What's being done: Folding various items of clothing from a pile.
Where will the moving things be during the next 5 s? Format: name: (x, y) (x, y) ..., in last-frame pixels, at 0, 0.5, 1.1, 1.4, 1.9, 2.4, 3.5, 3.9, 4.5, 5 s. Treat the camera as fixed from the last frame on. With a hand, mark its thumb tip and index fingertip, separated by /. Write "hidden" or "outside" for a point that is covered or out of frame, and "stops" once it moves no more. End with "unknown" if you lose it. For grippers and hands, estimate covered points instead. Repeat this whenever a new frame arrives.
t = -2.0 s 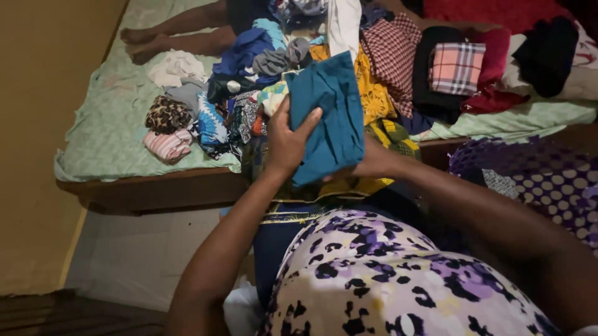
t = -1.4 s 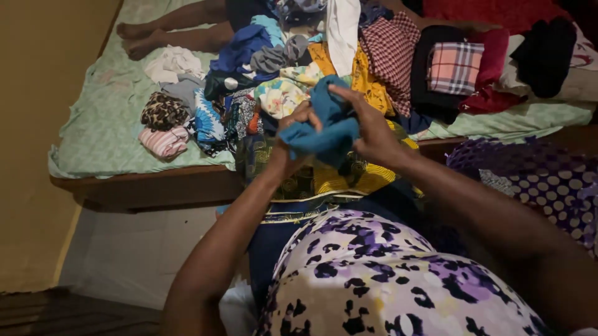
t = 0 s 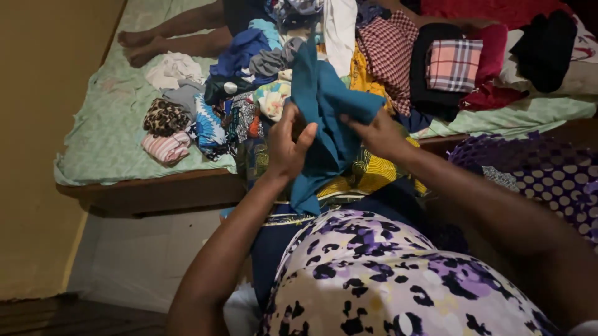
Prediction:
teal garment: (327, 121) (320, 118) (326, 132) (322, 132) (324, 156) (331, 147) (308, 128) (325, 132) (344, 161) (346, 161)
left hand: (323, 125)/(303, 125) (243, 112)/(244, 98) (235, 99)/(249, 92) (250, 95)/(267, 91) (319, 121)/(322, 118) (313, 122)/(316, 117) (208, 89)/(212, 94) (269, 94)/(265, 98) (318, 141)/(307, 126) (314, 148)/(317, 99)
right hand: (343, 119)/(340, 106) (387, 84)/(386, 84) (407, 67)/(403, 68) (376, 87)/(393, 57) (320, 144)/(333, 108) (354, 110)/(348, 108) (368, 120)/(378, 113) (372, 94)/(367, 99) (346, 145)/(331, 128) (349, 148)/(338, 141)

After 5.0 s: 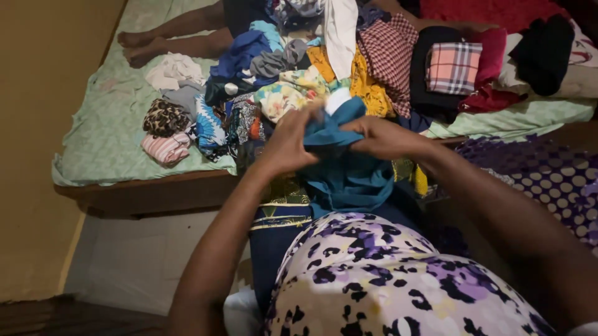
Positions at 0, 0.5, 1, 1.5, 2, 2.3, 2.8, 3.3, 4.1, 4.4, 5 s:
teal garment: (346, 163) (333, 158) (354, 141) (352, 139) (344, 122) (343, 124) (360, 126) (341, 141) (328, 129) (336, 129) (343, 132)
left hand: (313, 151)/(316, 102) (292, 115)/(306, 111) (304, 149)/(300, 123) (283, 107)/(282, 120) (210, 92)/(223, 92) (216, 88)/(224, 106) (304, 114)/(291, 102) (314, 130)/(313, 118) (268, 106)/(273, 103) (294, 121)/(297, 113) (307, 142)/(309, 122)
right hand: (348, 150)/(337, 143) (337, 169)/(317, 122) (358, 132)/(347, 123) (370, 123)/(357, 115) (405, 133)/(388, 128) (396, 114)/(376, 112) (384, 84)/(359, 87) (369, 89)/(351, 92) (369, 93)/(364, 95) (375, 79)/(365, 85) (390, 74)/(381, 75)

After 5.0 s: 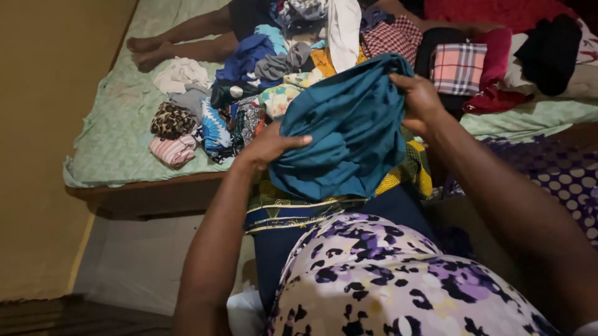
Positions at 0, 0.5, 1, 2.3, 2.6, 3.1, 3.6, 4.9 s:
teal garment: (344, 131) (336, 134) (330, 138) (331, 136) (338, 129) (334, 135) (336, 138) (336, 130)
left hand: (308, 140)/(310, 121) (296, 112)/(303, 110) (292, 113)/(306, 110) (296, 116)/(305, 109) (314, 128)/(310, 106) (310, 120)/(317, 109) (315, 123)/(319, 111) (320, 124)/(326, 112)
right hand: (391, 73)/(382, 74) (362, 114)/(357, 109) (351, 142)/(363, 121) (349, 137)/(349, 114) (365, 104)/(353, 96) (348, 122)/(343, 108) (343, 130)/(342, 106) (345, 117)/(338, 101)

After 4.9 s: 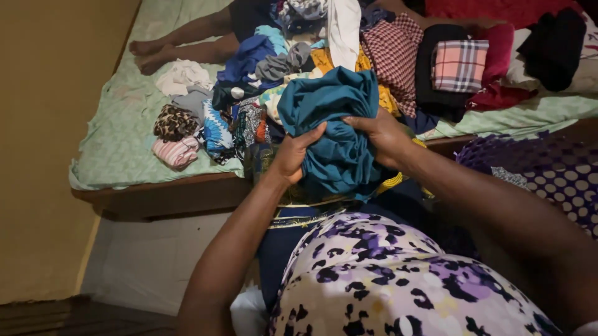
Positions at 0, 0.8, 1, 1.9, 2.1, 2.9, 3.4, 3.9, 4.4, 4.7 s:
teal garment: (336, 133) (339, 134) (338, 134) (337, 143) (332, 146) (335, 146) (336, 148) (337, 148) (337, 143) (336, 141)
left hand: (320, 127)/(326, 115) (332, 140)/(322, 117) (332, 135)/(327, 121) (325, 130)/(334, 123) (317, 123)/(327, 118) (323, 128)/(330, 118) (311, 123)/(327, 119) (313, 128)/(323, 120) (302, 125)/(308, 113) (311, 128)/(317, 114)
right hand: (345, 119)/(337, 103) (348, 125)/(346, 110) (349, 122)/(347, 110) (351, 122)/(358, 93) (351, 111)/(351, 103) (345, 120)/(356, 125) (346, 118)/(346, 123) (357, 131)/(359, 140) (361, 100)/(344, 114) (362, 110)/(356, 112)

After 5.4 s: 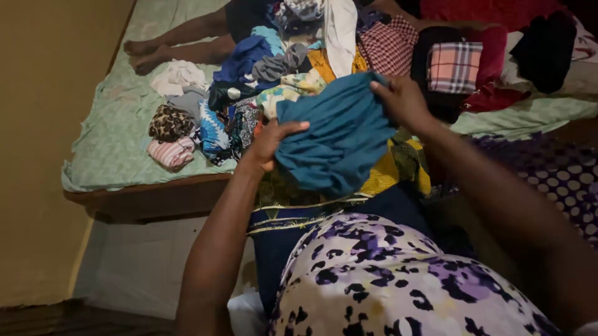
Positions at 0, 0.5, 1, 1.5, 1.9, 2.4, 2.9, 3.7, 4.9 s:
teal garment: (336, 133) (334, 141) (322, 139) (339, 152) (336, 146) (339, 137) (330, 150) (331, 154) (328, 156)
left hand: (303, 125)/(312, 116) (312, 147)/(306, 123) (272, 116)/(280, 107) (304, 122)/(293, 106) (337, 136)/(312, 133) (284, 104)/(292, 100) (300, 105)/(317, 113) (318, 116)/(312, 106) (320, 128)/(319, 117)
right hand: (372, 86)/(375, 88) (340, 131)/(346, 137) (358, 108)/(370, 115) (352, 110)/(341, 119) (360, 97)/(346, 109) (375, 80)/(372, 98) (340, 126)/(343, 120) (352, 109)/(351, 113) (333, 136)/(346, 139)

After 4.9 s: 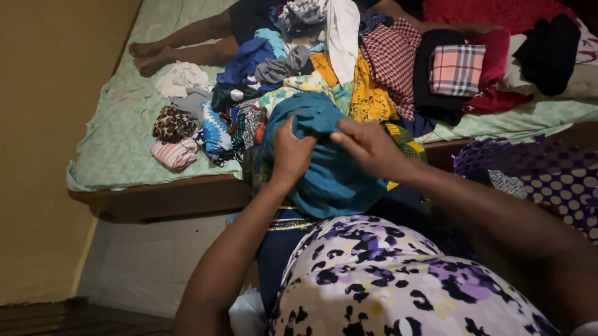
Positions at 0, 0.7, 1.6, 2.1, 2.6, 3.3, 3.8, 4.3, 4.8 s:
teal garment: (329, 157) (331, 157) (331, 157) (331, 157) (330, 157) (339, 145) (351, 136) (346, 149) (326, 126)
left hand: (321, 129)/(320, 117) (325, 130)/(325, 121) (329, 134)/(335, 130) (320, 124)/(330, 122) (328, 131)/(326, 123) (293, 107)/(274, 125) (299, 130)/(287, 115) (289, 128)/(279, 116) (247, 93)/(242, 95)
right hand: (335, 137)/(347, 140) (350, 109)/(360, 124) (342, 119)/(357, 129) (340, 133)/(353, 121) (339, 135)/(347, 132) (399, 70)/(404, 82) (437, 47)/(439, 44) (375, 92)/(380, 64) (404, 85)/(398, 72)

